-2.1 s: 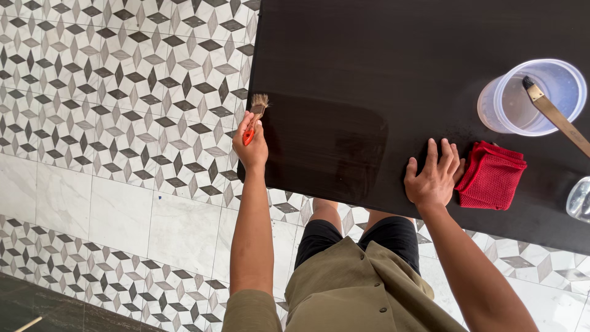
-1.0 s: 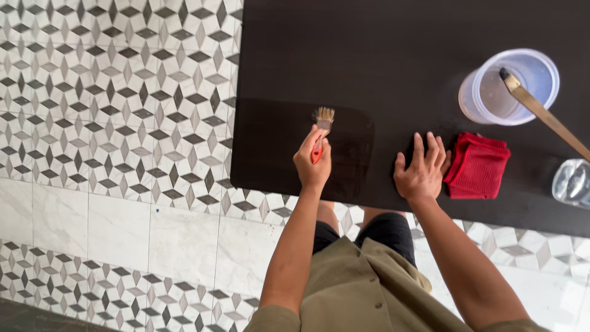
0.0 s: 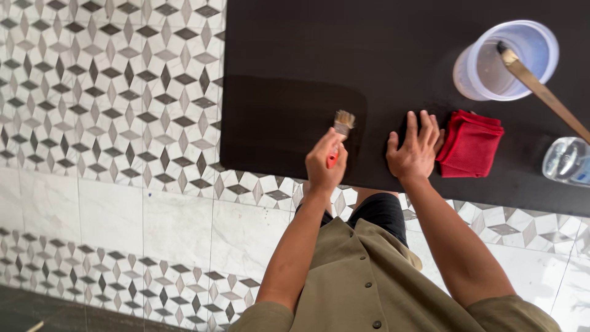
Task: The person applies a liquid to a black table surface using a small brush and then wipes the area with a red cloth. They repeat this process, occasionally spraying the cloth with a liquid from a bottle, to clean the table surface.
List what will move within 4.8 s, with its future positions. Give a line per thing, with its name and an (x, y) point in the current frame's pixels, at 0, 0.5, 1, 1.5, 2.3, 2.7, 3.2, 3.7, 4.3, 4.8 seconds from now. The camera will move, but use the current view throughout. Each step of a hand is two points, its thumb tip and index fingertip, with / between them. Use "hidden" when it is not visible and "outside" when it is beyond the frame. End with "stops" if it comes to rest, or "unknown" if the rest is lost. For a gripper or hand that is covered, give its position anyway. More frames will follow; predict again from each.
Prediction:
small paintbrush with red handle: (339, 137) (233, 120) (326, 127) (250, 118) (233, 108) (339, 124) (246, 104) (299, 106) (227, 128) (330, 151)
left hand: (341, 143)/(338, 132) (235, 125)/(232, 117) (329, 134)/(329, 126) (251, 118)/(248, 110) (236, 111)/(231, 103) (342, 129)/(339, 118) (249, 105)/(245, 97) (303, 113)/(300, 103) (229, 134)/(225, 124) (333, 157)/(334, 147)

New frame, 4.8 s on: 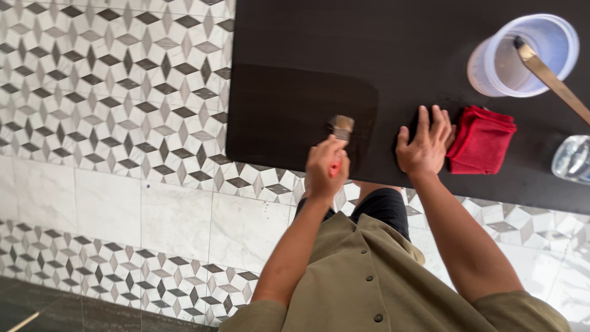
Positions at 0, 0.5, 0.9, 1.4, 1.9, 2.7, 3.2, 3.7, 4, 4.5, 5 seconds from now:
small paintbrush with red handle: (338, 145) (359, 154) (301, 149) (235, 132) (230, 114) (339, 166) (350, 176) (239, 148) (230, 158) (299, 182) (347, 190)
left hand: (341, 151)/(342, 141) (362, 160)/(362, 150) (306, 158)/(299, 142) (239, 138)/(236, 129) (231, 121)/(228, 112) (342, 174)/(341, 162) (351, 183)/(351, 172) (243, 154)/(239, 145) (233, 163)/(230, 155) (302, 188)/(302, 178) (350, 196)/(351, 187)

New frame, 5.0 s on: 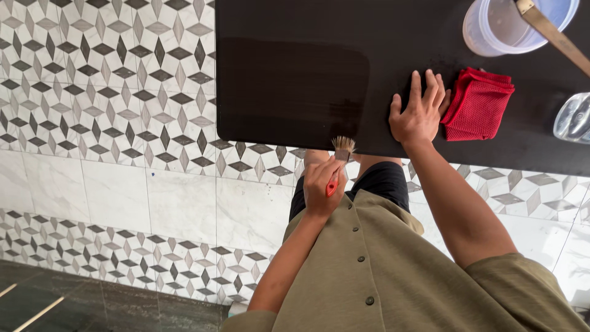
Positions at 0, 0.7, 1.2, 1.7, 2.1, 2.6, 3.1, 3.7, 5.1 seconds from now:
small paintbrush with red handle: (337, 165) (349, 101) (342, 85) (264, 83) (322, 97) (244, 106) (217, 133) (235, 119) (214, 63)
left hand: (340, 172)/(340, 162) (353, 108)/(351, 97) (348, 93)/(347, 83) (263, 88)/(265, 79) (328, 106)/(326, 97) (251, 108)/(247, 103) (218, 131)/(216, 128) (237, 119)/(234, 115) (220, 66)/(216, 58)

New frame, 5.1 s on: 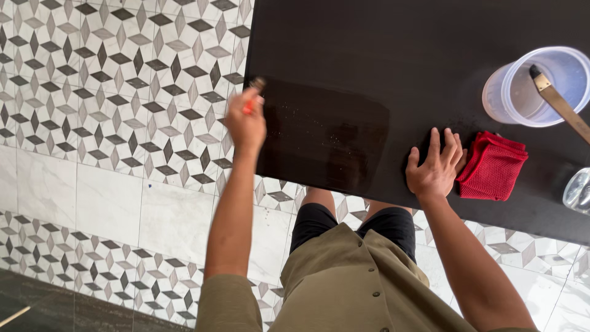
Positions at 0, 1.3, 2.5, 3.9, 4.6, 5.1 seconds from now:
small paintbrush with red handle: (254, 95) (280, 108) (329, 179) (271, 121) (296, 113) (365, 142)
left hand: (259, 98)/(256, 91) (286, 110)/(282, 99) (331, 185)/(334, 178) (262, 117)/(272, 123) (295, 109)/(293, 110) (370, 147)/(370, 139)

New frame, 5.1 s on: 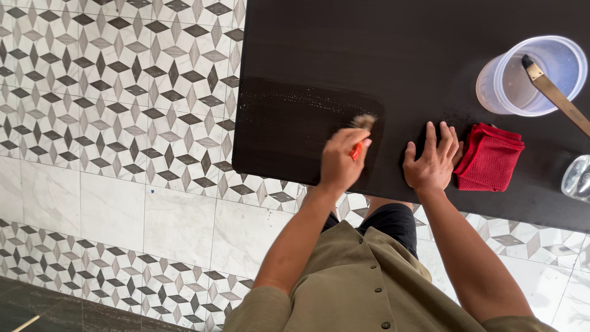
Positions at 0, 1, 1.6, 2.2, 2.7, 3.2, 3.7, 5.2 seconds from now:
small paintbrush with red handle: (360, 136) (250, 144) (263, 168) (293, 177) (357, 190) (293, 165) (240, 153) (354, 146)
left hand: (366, 140)/(366, 133) (249, 141)/(251, 143) (260, 167)/(262, 166) (288, 171)/(298, 173) (361, 195)/(360, 192) (299, 163)/(299, 166) (244, 153)/(246, 153) (356, 144)/(354, 146)

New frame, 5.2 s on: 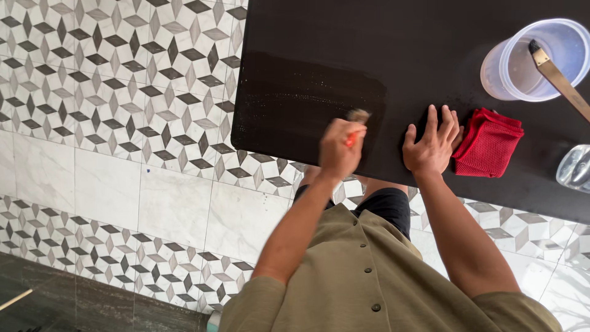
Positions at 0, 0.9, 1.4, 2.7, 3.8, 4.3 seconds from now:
small paintbrush with red handle: (355, 128) (267, 77) (328, 98) (352, 136) (262, 91) (268, 105)
left hand: (356, 126)/(355, 128) (275, 75)/(276, 76) (337, 104)/(337, 107) (346, 148)/(354, 146) (269, 86)/(271, 85) (267, 102)/(267, 105)

